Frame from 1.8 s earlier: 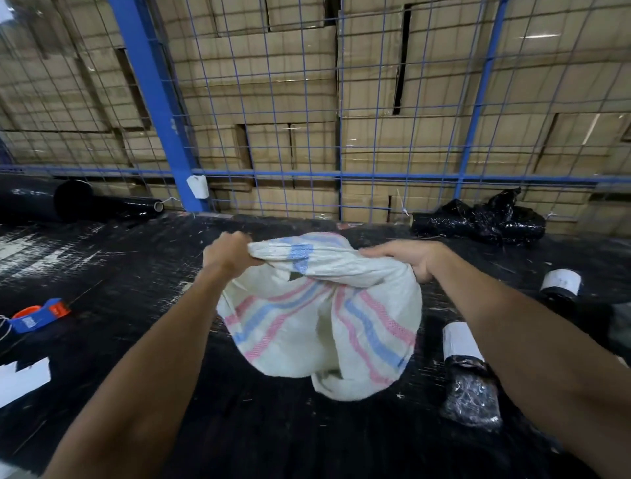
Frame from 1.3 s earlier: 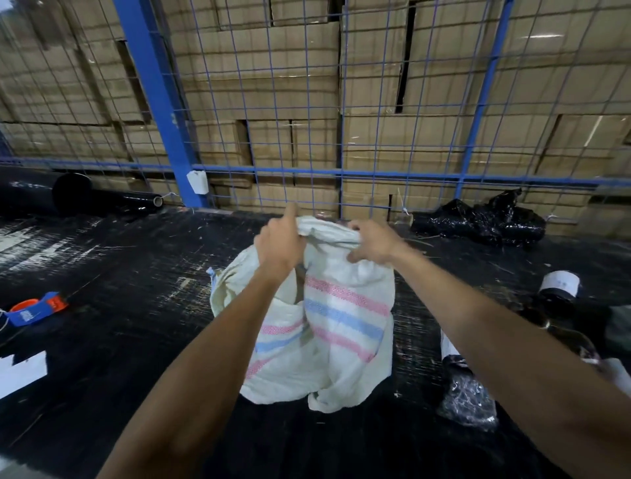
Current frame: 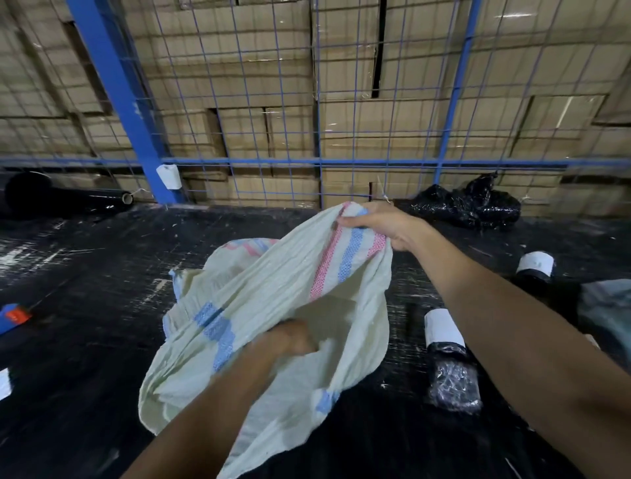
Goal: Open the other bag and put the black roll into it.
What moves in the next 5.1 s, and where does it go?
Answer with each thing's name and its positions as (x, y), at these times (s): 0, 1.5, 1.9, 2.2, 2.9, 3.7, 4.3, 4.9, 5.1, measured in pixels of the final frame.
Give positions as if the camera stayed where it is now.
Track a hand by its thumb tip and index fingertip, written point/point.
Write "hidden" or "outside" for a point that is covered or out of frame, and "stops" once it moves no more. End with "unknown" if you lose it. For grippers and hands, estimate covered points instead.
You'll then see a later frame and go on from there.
white woven sack with pink and blue stripes: (276, 321) (297, 342) (298, 358) (299, 333) (308, 329) (315, 323) (307, 330) (288, 187) (285, 275)
left hand: (324, 345)/(313, 342) (248, 230)/(243, 232) (331, 268)/(339, 237) (293, 208)/(296, 190) (299, 218)/(306, 204) (302, 220)/(307, 208) (315, 216)/(318, 204) (215, 113)/(203, 88) (241, 273)/(232, 265)
right hand: (340, 225)/(340, 224) (365, 269)/(354, 279) (358, 294)/(350, 282) (376, 244)/(374, 246) (358, 256)/(364, 243) (373, 251)/(379, 248) (341, 242)/(350, 233) (382, 107)/(373, 71) (329, 256)/(347, 255)

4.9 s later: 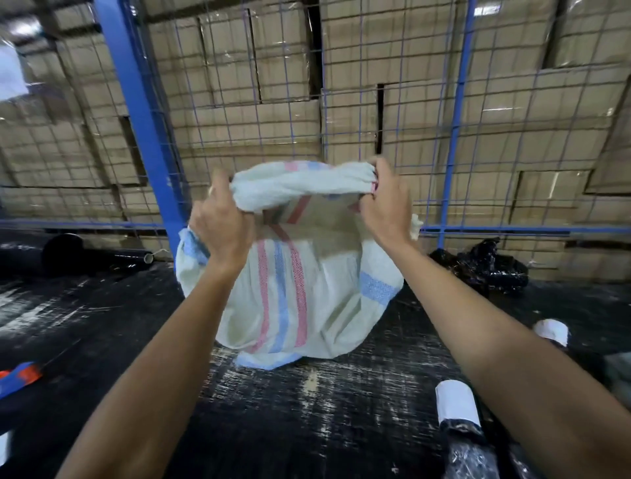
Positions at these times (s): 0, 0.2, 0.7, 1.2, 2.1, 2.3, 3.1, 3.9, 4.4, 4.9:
white woven sack with pink and blue stripes: (294, 262) (289, 341) (301, 404) (288, 417) (278, 425) (272, 411) (285, 395) (299, 392) (287, 422) (306, 413)
left hand: (236, 202)/(228, 184) (248, 338)/(240, 329) (285, 339)/(292, 333) (323, 345)/(308, 286) (301, 300)/(305, 280) (284, 281)/(290, 268) (289, 265)/(291, 238) (316, 361)/(325, 344) (334, 319)/(332, 330) (279, 249)/(282, 256)
right hand: (373, 197)/(364, 170) (331, 324)/(348, 323) (348, 366)/(349, 362) (315, 323)/(313, 330) (323, 332)/(322, 319) (333, 314)/(328, 321) (351, 304)/(340, 308) (367, 289)/(355, 286) (344, 304)/(333, 305) (333, 332)/(333, 340)

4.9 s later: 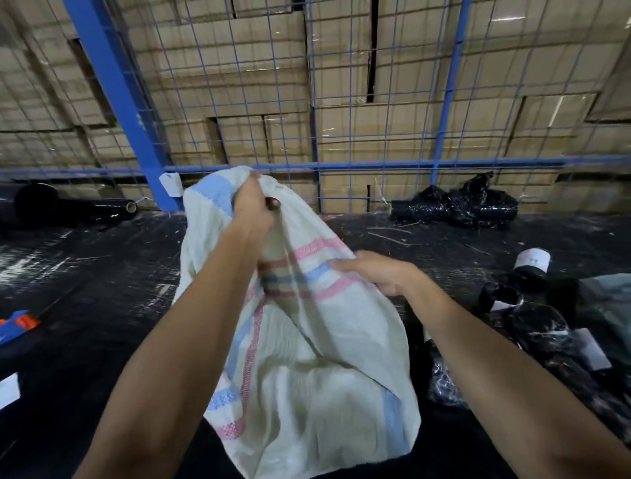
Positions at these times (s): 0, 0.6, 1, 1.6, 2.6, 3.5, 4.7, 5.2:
white woven sack with pink and blue stripes: (301, 336) (332, 343) (305, 306) (289, 315) (315, 325) (309, 323) (307, 328) (278, 300)
left hand: (266, 179)/(268, 185) (311, 223)/(321, 200) (311, 211)/(315, 193) (312, 275)/(310, 280) (326, 241)/(358, 195) (303, 210)/(299, 201) (315, 217)/(320, 196) (350, 259)/(340, 233)
right hand: (325, 262)/(325, 271) (333, 207)/(319, 223) (358, 217)/(352, 216) (347, 187)/(348, 204) (350, 217)/(337, 228) (338, 200)/(337, 209) (335, 213)/(329, 224) (370, 205)/(361, 205)

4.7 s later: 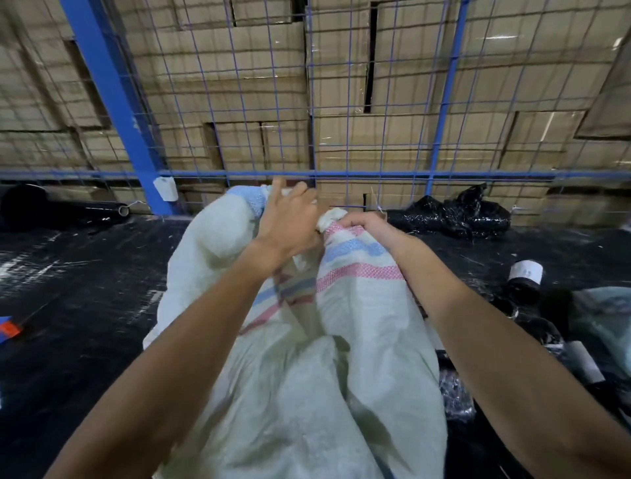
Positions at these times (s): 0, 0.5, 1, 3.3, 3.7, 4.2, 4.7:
white woven sack with pink and blue stripes: (306, 341) (276, 312) (290, 312) (262, 366) (284, 376) (294, 374) (295, 363)
left hand: (314, 228)/(320, 206) (350, 271)/(340, 245) (272, 339)/(270, 316) (276, 440)/(280, 429) (254, 370)/(275, 335) (253, 434)/(277, 393) (262, 285)/(258, 298)
right hand: (335, 224)/(329, 236) (370, 217)/(361, 216) (393, 208)/(377, 204) (278, 290)/(298, 278) (298, 352)/(294, 339) (316, 304)/(330, 285) (365, 376)/(372, 366)

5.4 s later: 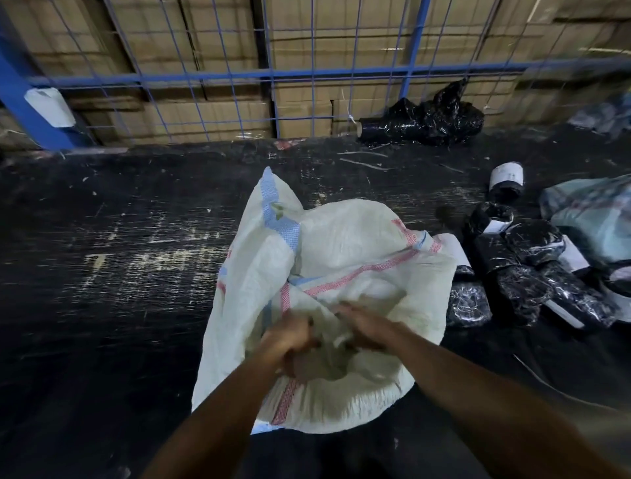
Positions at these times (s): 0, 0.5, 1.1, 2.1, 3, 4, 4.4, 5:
white woven sack with pink and blue stripes: (320, 311) (326, 324) (333, 322) (351, 312) stops
black roll in shiny wrap: (467, 304) (467, 304) (467, 304) (493, 278) (292, 320) (295, 310) stops
short black wrapped roll: (523, 292) (523, 292) (523, 292) (528, 256) (345, 299) (353, 293) stops
black roll with white label: (455, 255) (455, 255) (455, 255) (455, 255) (455, 255) (424, 249) (475, 247) (369, 286)
round black wrapped roll: (533, 241) (533, 241) (533, 241) (533, 241) (533, 241) (518, 236) (533, 245) (434, 261)
left hand: (319, 336)/(313, 320) (340, 242)/(316, 210) (401, 278)/(402, 282) (494, 277)/(473, 263) (288, 321)/(284, 297) (445, 251)/(412, 223) (493, 252)/(459, 214) (371, 278)/(363, 258)
right hand: (335, 343)/(330, 315) (353, 317)/(351, 290) (414, 257)/(409, 260) (527, 243)/(513, 246) (365, 315)/(362, 295) (512, 249)/(529, 228) (536, 256)/(543, 235) (449, 259)/(432, 254)

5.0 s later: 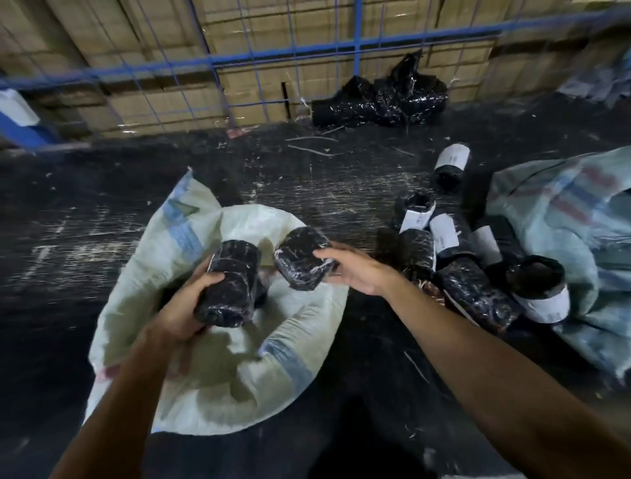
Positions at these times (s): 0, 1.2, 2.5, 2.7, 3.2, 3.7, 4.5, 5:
white woven sack with pink and blue stripes: (217, 321) (217, 321) (217, 321) (217, 321) (209, 300) (214, 304) (254, 264) (254, 264)
black roll with white label: (229, 283) (202, 328) stops
round black wrapped roll: (304, 258) (252, 325) stops
small black wrapped roll: (428, 292) (428, 292) (284, 261) (202, 286) hidden hidden hidden hidden
long black roll with white label: (477, 294) (492, 298) (357, 270) (272, 297) (204, 268) stops
black roll with white label: (417, 253) (417, 253) (417, 253) (417, 253) (417, 253) (417, 253) (363, 241) (366, 241)
wide black roll with white label: (538, 289) (538, 289) (538, 289) (538, 289) (538, 289) (511, 291) (471, 294) (430, 261)
left hand: (225, 276)/(229, 255) (380, 275)/(385, 273) (283, 254)/(287, 241) (204, 276)/(189, 250) (145, 224)/(117, 182) (255, 239)/(236, 227) (378, 266)/(369, 238) (353, 233)/(347, 228)
right hand: (312, 256)/(306, 250) (447, 276)/(450, 259) (354, 236)/(344, 254) (254, 264)/(256, 287) (264, 258)/(285, 243) (324, 257)/(317, 267) (446, 288)/(463, 253) (420, 244)/(404, 252)

